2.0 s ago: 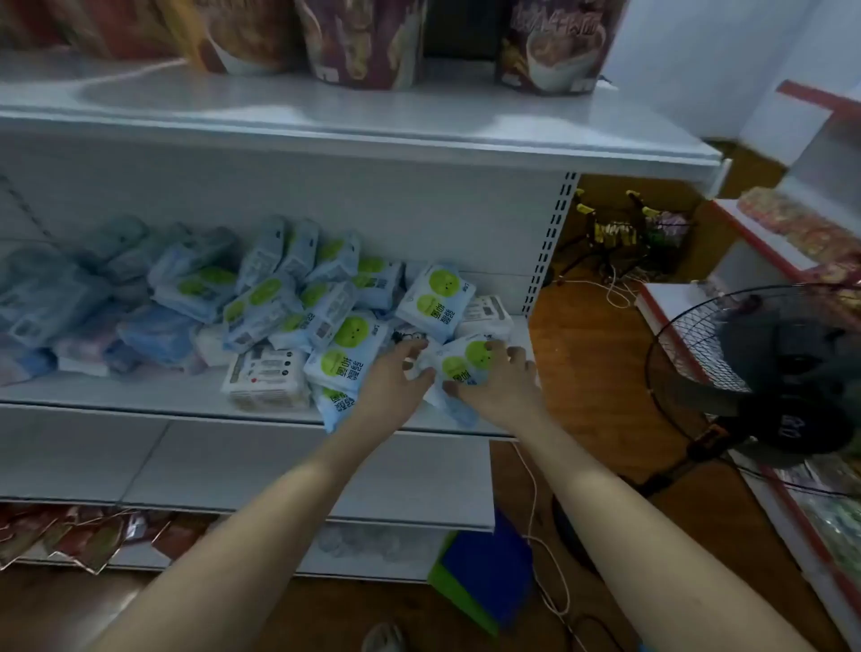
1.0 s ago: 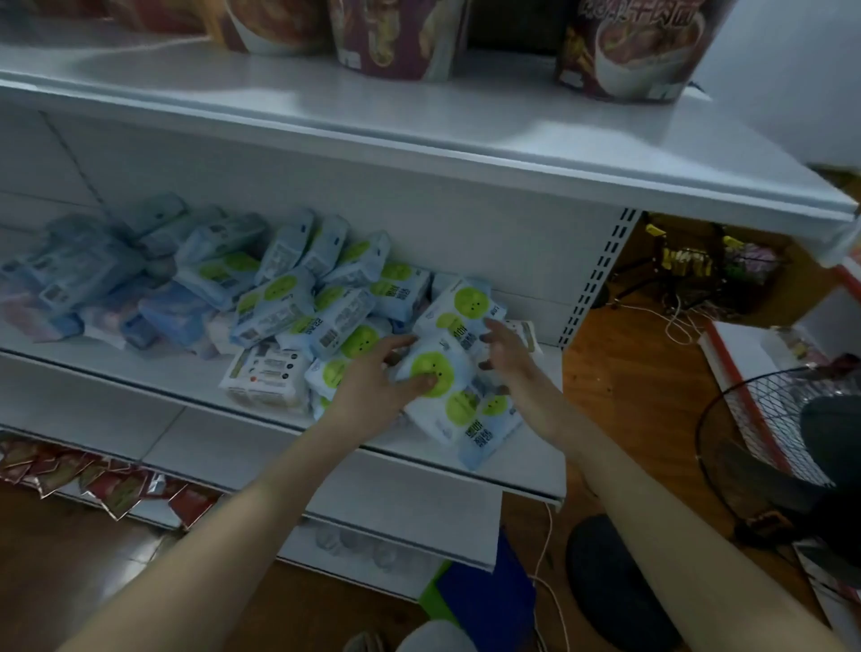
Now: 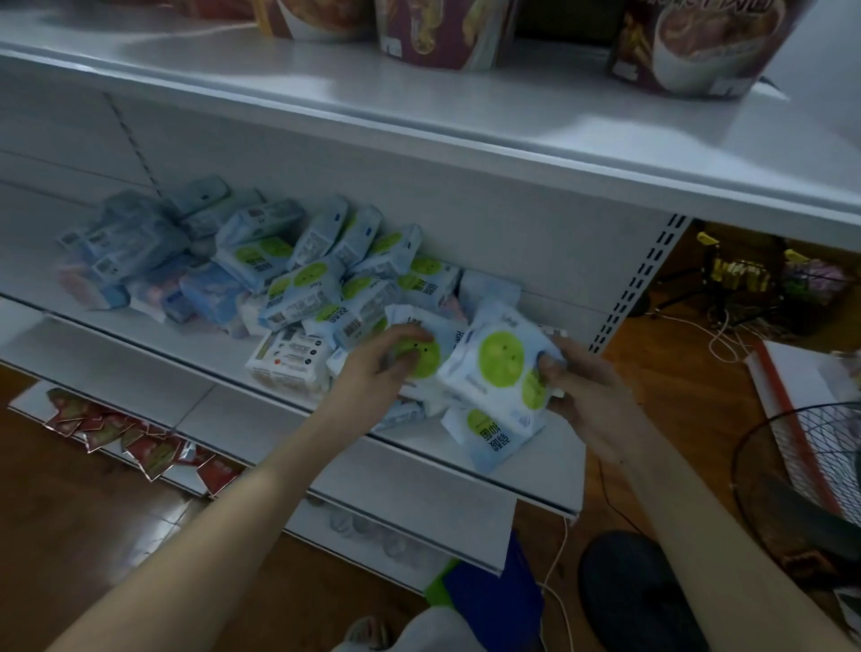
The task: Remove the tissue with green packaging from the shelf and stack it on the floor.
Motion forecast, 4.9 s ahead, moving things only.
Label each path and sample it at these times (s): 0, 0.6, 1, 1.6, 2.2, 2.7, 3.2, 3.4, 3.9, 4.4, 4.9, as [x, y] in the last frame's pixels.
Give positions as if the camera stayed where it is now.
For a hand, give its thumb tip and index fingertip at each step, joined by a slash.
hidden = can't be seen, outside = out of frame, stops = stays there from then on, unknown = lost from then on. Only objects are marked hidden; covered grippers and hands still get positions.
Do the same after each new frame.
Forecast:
light blue tissue pack with green circles: [421, 352] hidden hidden [412, 434] outside outside outside outside outside outside outside
light blue tissue pack with green circles: [500, 364] [434, 420] [436, 424] [437, 475] outside outside outside outside outside outside outside
light blue tissue pack with green circles: [487, 430] [505, 417] [518, 437] [507, 478] [65, 633] outside outside outside outside outside outside
left hand: [415, 348]/[432, 340] [421, 405]/[419, 393] [426, 407]/[417, 385] [456, 447]/[437, 404] outside/[6, 625] outside outside outside outside outside outside
right hand: [539, 356]/[520, 340] [479, 423]/[524, 375] [493, 461]/[532, 419] [504, 488]/[475, 425] [134, 595]/outside outside outside outside outside outside outside

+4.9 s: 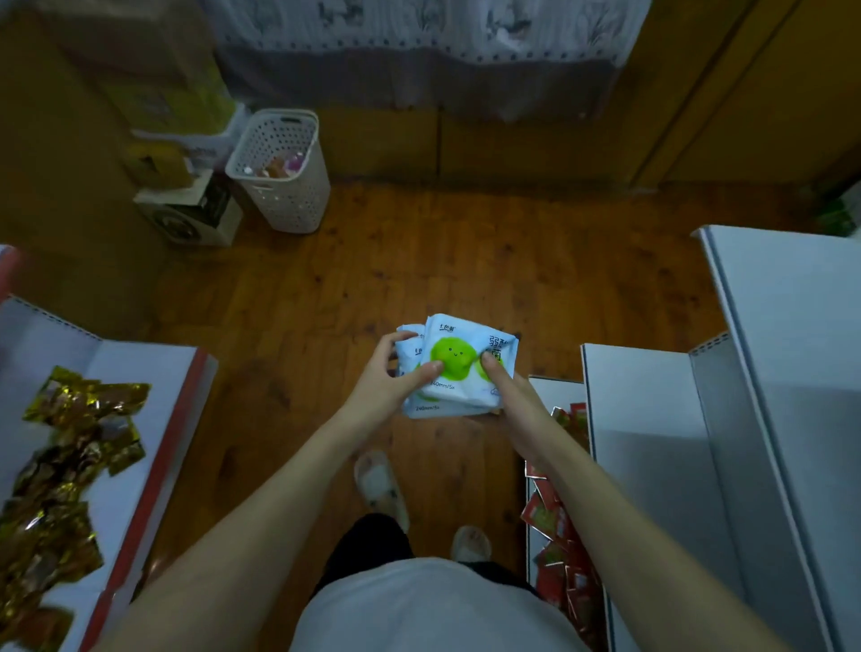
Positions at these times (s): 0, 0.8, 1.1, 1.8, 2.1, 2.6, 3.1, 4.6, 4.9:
light blue tissue pack with green circles: [408, 344] [416, 352] [419, 383] hidden hidden hidden hidden hidden hidden
light blue tissue pack with green circles: [421, 393] [419, 364] [425, 395] hidden hidden hidden hidden hidden hidden
light blue tissue pack with green circles: [467, 360] [439, 356] [438, 385] [425, 389] stops
left hand: [441, 365]/[420, 335] [429, 366]/[418, 355] [436, 395]/[421, 388] [438, 314]/[430, 316] [446, 300]/[441, 302] [574, 359]/[574, 352] outside unknown
right hand: [479, 355]/[462, 359] [442, 364]/[441, 364] [441, 388]/[439, 391] [454, 319]/[459, 324] [461, 303]/[466, 311] [578, 384]/[566, 414] outside unknown

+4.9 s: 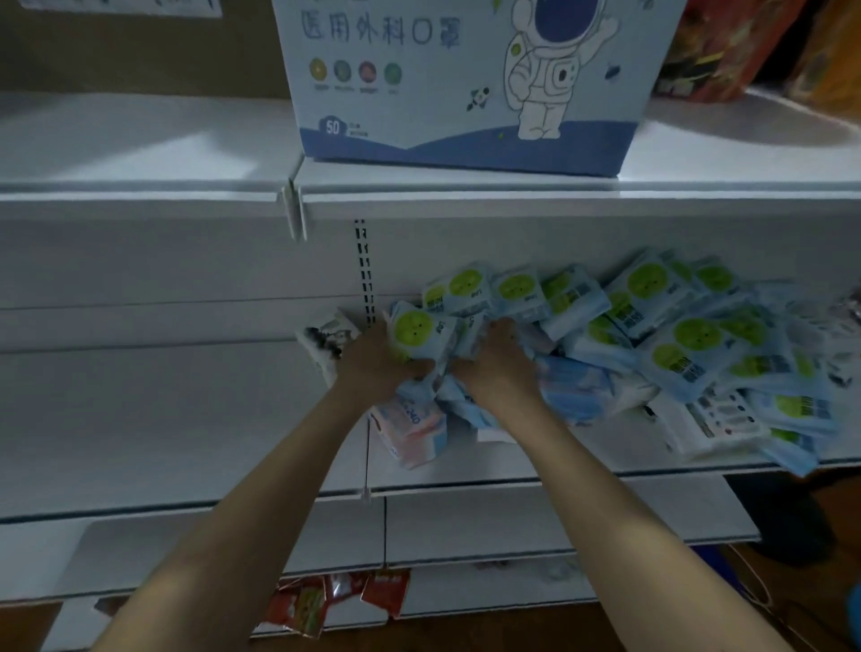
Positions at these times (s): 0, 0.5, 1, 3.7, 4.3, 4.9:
light blue tissue pack with green circles: [420, 336] [356, 333] outside outside hidden hidden
light blue tissue pack with green circles: [470, 341] [450, 342] [270, 559] outside stops
left hand: [435, 365]/[396, 335] [354, 319]/[317, 308] outside outside outside outside
right hand: [453, 354]/[482, 331] [476, 323]/[475, 329] [286, 566]/[293, 539] outside outside outside

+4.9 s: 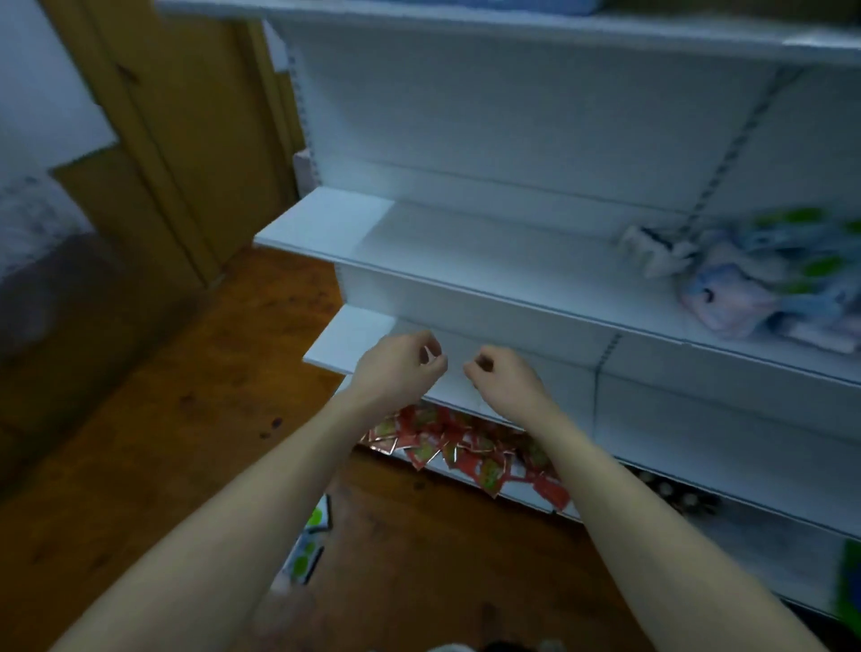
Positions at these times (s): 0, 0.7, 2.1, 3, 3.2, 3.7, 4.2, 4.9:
light blue tissue pack with green circles: hidden outside [850, 218] [797, 307] [705, 385] outside outside [289, 504]
light blue tissue pack with green circles: hidden outside outside outside [804, 355] [452, 589] [355, 546] [341, 484]
left hand: [448, 353]/[441, 353] outside [819, 249]/[804, 207] [738, 313]/[704, 303] [664, 389]/[609, 365] outside outside [294, 510]/[285, 519]
right hand: [466, 362]/[477, 381] outside [857, 278]/outside [832, 310]/[824, 296] [754, 361]/[739, 342] [430, 563]/[418, 542] [364, 541]/[363, 525] [342, 479]/[341, 476]

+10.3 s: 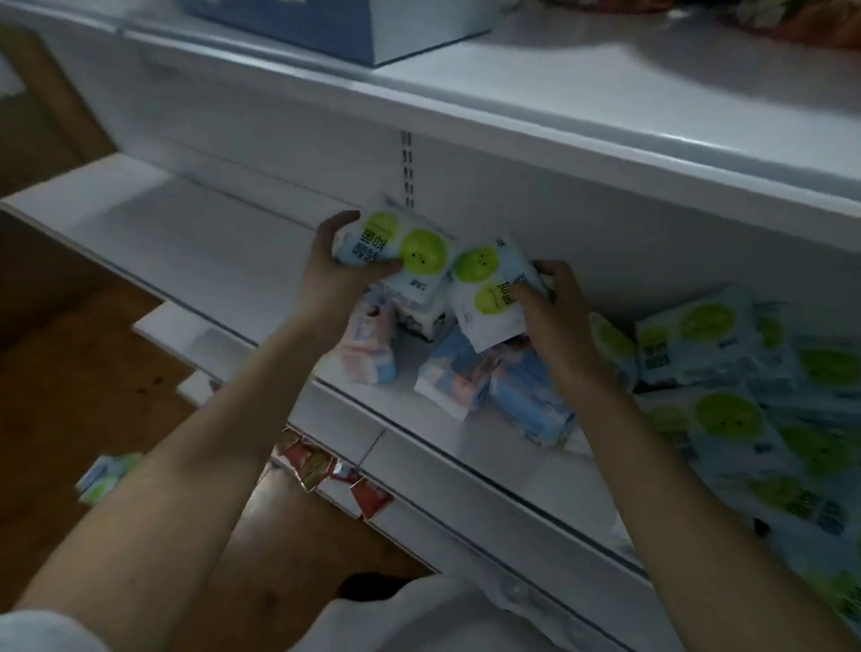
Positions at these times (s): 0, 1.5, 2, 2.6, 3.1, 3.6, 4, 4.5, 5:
light blue tissue pack with green circles: [401, 250] outside outside [96, 536] [116, 524] [52, 503] hidden hidden hidden
light blue tissue pack with green circles: [494, 289] outside outside [132, 506] [149, 510] stops
left hand: [404, 270]/[362, 224] outside outside [87, 543]/[83, 539] [106, 537]/[99, 528] [48, 502]/[46, 504] outside outside outside
right hand: [515, 282]/[522, 268] outside outside [132, 495]/[130, 495] [154, 495]/[149, 492] [70, 475]/[77, 474] outside outside outside

